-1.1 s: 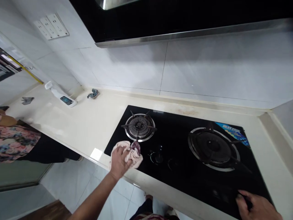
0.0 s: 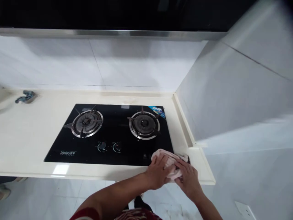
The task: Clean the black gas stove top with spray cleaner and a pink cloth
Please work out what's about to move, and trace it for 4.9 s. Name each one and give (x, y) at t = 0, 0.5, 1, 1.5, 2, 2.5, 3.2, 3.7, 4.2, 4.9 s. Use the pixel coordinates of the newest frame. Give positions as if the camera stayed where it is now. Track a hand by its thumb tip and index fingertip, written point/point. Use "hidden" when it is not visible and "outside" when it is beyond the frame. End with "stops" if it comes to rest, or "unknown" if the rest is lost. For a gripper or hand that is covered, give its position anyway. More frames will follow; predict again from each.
pink cloth: (170, 164) (196, 172) (118, 173) (66, 176) (76, 171) (80, 167) (84, 171) (71, 158) (97, 169) (56, 163)
left hand: (172, 182)/(175, 167) (192, 189)/(195, 177) (110, 192)/(113, 182) (52, 185)/(60, 171) (61, 173)/(62, 162) (47, 165)/(55, 156) (54, 167)/(58, 158) (49, 167)/(49, 158) (40, 165)/(45, 154) (38, 165)/(45, 156)
right hand: (177, 176)/(174, 164) (195, 182)/(195, 173) (120, 186)/(116, 175) (75, 179)/(70, 172) (90, 170)/(90, 161) (53, 177)/(60, 163) (72, 173)/(75, 164) (66, 165)/(68, 156) (95, 176)/(92, 167) (41, 176)/(41, 171)

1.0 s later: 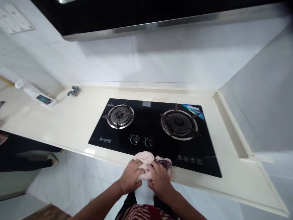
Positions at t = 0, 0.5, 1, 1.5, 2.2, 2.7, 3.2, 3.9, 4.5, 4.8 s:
pink cloth: (149, 166) (106, 157) (113, 154) (116, 152) (120, 157) (108, 143) (129, 157) (97, 145) (90, 142) (94, 143)
left hand: (141, 181)/(145, 173) (96, 162)/(102, 152) (102, 153)/(102, 145) (91, 145)/(96, 139) (95, 148)/(98, 141) (91, 147)/(92, 140) (85, 144)/(88, 136) (83, 144)/(88, 138) (79, 137)/(83, 131) (84, 146)/(88, 140)
right hand: (151, 178)/(147, 167) (113, 161)/(109, 154) (125, 157)/(124, 149) (96, 155)/(100, 146) (109, 155)/(111, 149) (104, 148)/(106, 141) (127, 163)/(125, 155) (86, 153)/(87, 149) (96, 145)/(99, 142) (96, 147)/(98, 138)

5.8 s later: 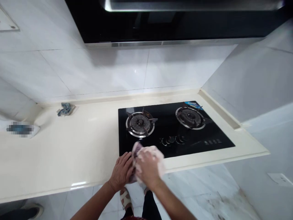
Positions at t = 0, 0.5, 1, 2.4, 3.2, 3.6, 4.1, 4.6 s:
pink cloth: (146, 160) (194, 152) (164, 160) (239, 146) (205, 141) (205, 140) (204, 139) (195, 138)
left hand: (129, 169)/(133, 158) (134, 169)/(136, 158) (135, 169)/(136, 158) (174, 163)/(177, 155) (179, 166)/(179, 155) (176, 165)/(178, 155) stops
right hand: (136, 168)/(136, 159) (194, 150)/(194, 146) (153, 161)/(155, 155) (229, 137)/(227, 135) (186, 133)/(179, 132) (185, 132)/(180, 132) (177, 140)/(176, 142) (177, 125)/(172, 125)

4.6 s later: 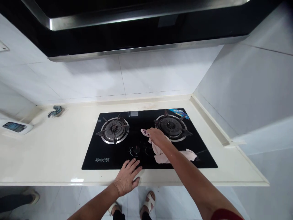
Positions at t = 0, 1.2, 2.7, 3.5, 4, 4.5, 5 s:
pink cloth: (166, 151) (150, 132) (109, 162) (128, 163) (92, 172) (118, 170) (78, 174)
left hand: (138, 178)/(142, 168) (140, 181)/(143, 169) (99, 172)/(101, 161) (141, 165)/(136, 159) (97, 172)/(95, 161) (125, 177)/(127, 166) (82, 178)/(84, 168)
right hand: (149, 135)/(146, 135) (149, 139)/(151, 130) (105, 174)/(108, 156) (158, 172)/(155, 164) (148, 176)/(146, 166) stops

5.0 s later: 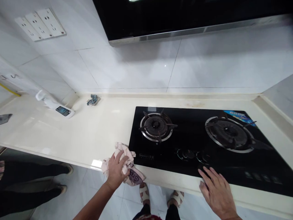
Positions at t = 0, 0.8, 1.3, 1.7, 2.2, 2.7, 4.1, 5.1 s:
pink cloth: (123, 164) (150, 158) (165, 175) (158, 166) (152, 166) (151, 155) (155, 159) (180, 167)
left hand: (126, 168)/(127, 159) (162, 163)/(161, 148) (171, 183)/(171, 167) (162, 173)/(163, 162) (146, 150)/(145, 147) (138, 140)/(138, 133) (126, 144)/(126, 143) (142, 162)/(144, 157)
right hand: (201, 183)/(198, 170) (200, 180)/(196, 168) (202, 180)/(196, 167) (174, 171)/(169, 167) (172, 172)/(172, 163) (170, 163)/(166, 160) (190, 162)/(180, 153) (168, 175)/(167, 164)

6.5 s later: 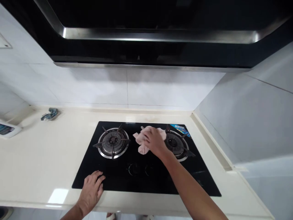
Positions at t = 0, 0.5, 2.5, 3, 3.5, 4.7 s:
pink cloth: (148, 139) (148, 131) (199, 168) (216, 181) (202, 200) (120, 195)
right hand: (146, 141)/(144, 137) (140, 130)/(143, 126) (190, 166)/(189, 156) (211, 183)/(214, 172) (193, 207)/(194, 192) (122, 209)/(124, 188)

